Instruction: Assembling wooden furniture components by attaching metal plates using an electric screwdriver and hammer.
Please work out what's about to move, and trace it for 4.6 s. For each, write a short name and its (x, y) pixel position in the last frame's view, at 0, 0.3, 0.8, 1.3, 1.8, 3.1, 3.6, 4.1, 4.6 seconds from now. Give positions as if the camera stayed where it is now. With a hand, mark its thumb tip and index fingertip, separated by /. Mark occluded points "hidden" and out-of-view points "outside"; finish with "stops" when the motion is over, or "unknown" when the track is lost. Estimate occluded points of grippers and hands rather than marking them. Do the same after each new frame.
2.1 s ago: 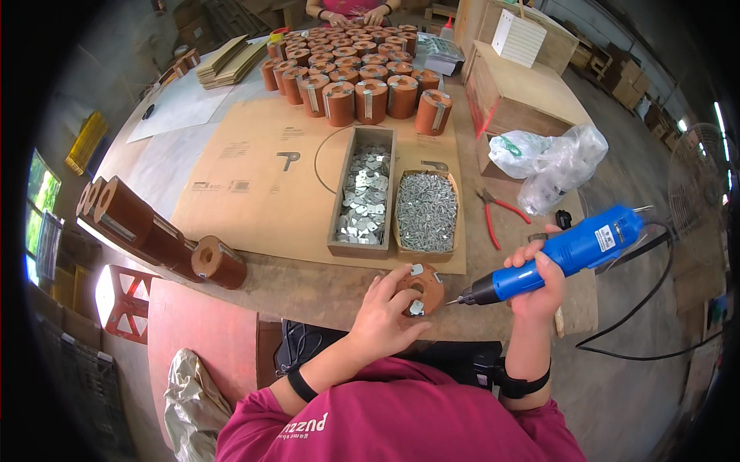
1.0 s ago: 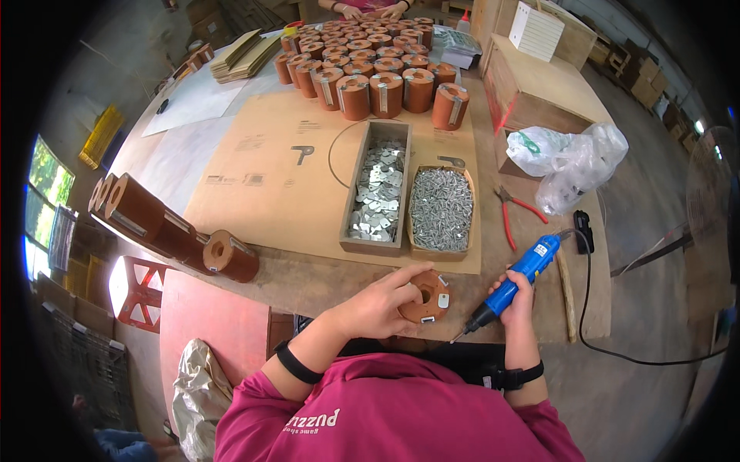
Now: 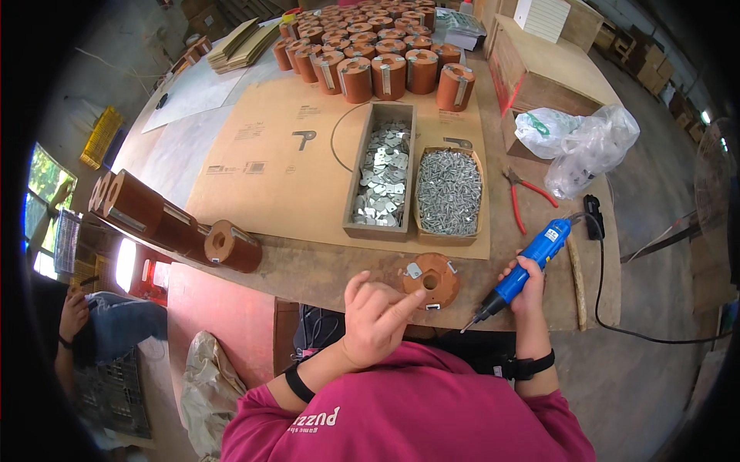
brown wooden cylinder with metal plates: (430, 282) (430, 280) (438, 276) (440, 273) (441, 274) (454, 269) stops
left hand: (405, 309)/(422, 298) (417, 302)/(428, 295) (439, 307)/(454, 294) (447, 295)/(446, 288) (450, 308)/(442, 285) (454, 300)/(453, 279) unknown
right hand: (521, 258)/(520, 251) (521, 258)/(520, 252) (529, 254)/(525, 248) (527, 244)/(521, 248) stops

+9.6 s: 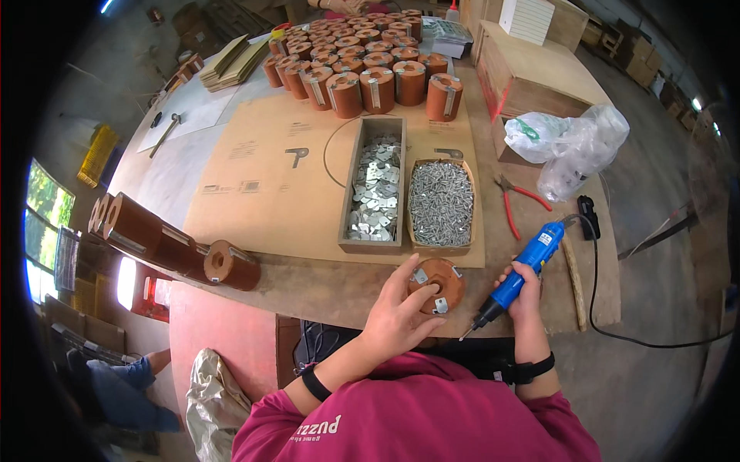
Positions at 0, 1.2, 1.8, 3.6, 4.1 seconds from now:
left hand: (439, 319)/(436, 287) (452, 304)/(449, 285) (451, 314)/(447, 296) (432, 321)/(434, 301) (430, 320)/(429, 297)
right hand: (517, 263)/(515, 257) (521, 247)/(517, 256) (521, 249)/(517, 253) (512, 264)/(511, 257) (511, 263)/(510, 257)

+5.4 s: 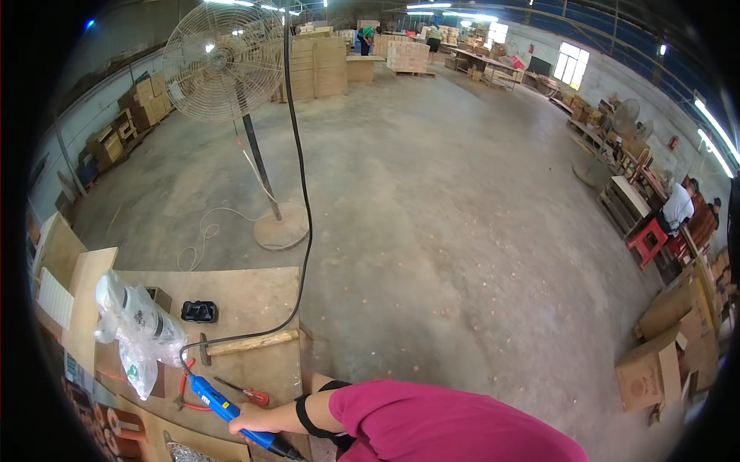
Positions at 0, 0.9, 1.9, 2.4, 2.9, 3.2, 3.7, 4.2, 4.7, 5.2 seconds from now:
blue electric screwdriver: (235, 416) (239, 413) (236, 422) (186, 455) outside outside outside outside outside hidden
right hand: (231, 429)/(230, 421) (234, 429)/(235, 422) (232, 440)/(235, 434) outside outside outside outside unknown

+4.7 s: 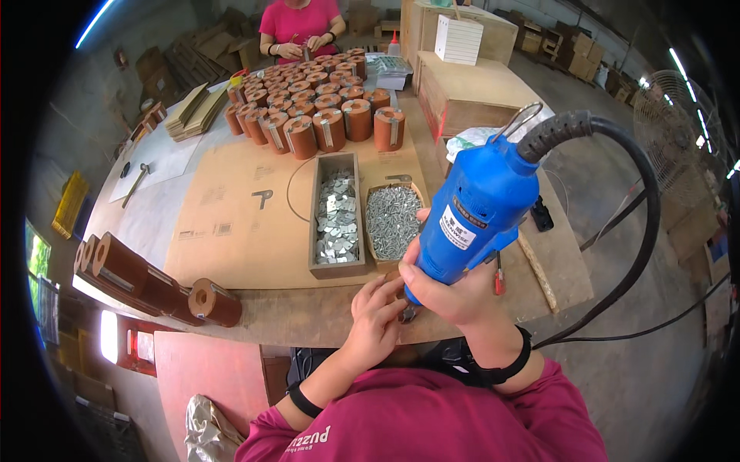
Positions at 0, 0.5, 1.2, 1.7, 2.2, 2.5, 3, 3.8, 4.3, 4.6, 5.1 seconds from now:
blue electric screwdriver: (466, 225) (376, 217) (385, 193) (378, 190) (483, 210) (492, 251) (459, 267) (455, 266) (461, 269) (469, 241) (525, 230)
left hand: (392, 320)/(409, 303) (404, 312)/(390, 297) (400, 304)/(390, 289) (405, 305)/(394, 289) (408, 309)/(396, 293) (404, 306)/(398, 295) (399, 305)/(400, 295) (404, 312)/(400, 294) (403, 312)/(397, 302) (400, 323)/(399, 310) (403, 323)/(393, 287)
right hand: (408, 270)/(422, 223) (369, 259)/(371, 226) (365, 254)/(376, 220) (360, 249)/(374, 201) (449, 225)/(461, 197) (475, 251)/(478, 246) (445, 264)/(448, 261) (442, 264)/(445, 264) (447, 264)/(449, 264) (451, 247)/(454, 245) (470, 251)/(490, 197)

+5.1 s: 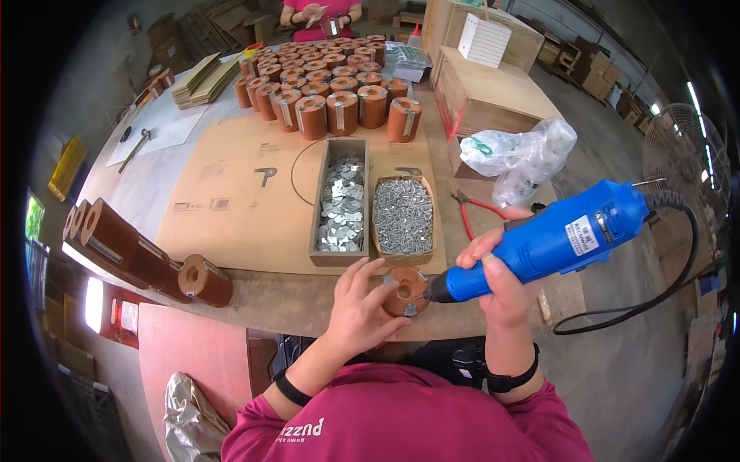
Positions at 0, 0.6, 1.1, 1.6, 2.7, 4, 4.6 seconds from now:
blue electric screwdriver: (543, 245) (530, 261) (539, 256) (527, 262) (533, 260) (492, 277) (491, 277)
left hand: (401, 322)/(396, 284) (419, 320)/(411, 296) (422, 320)/(413, 293) unknown
right hand: (488, 259)/(511, 206) (468, 273)/(499, 226) (520, 254)/(529, 221) (478, 272)/(504, 226) (524, 254)/(528, 235) (484, 270)/(483, 269) (485, 271)/(485, 269)

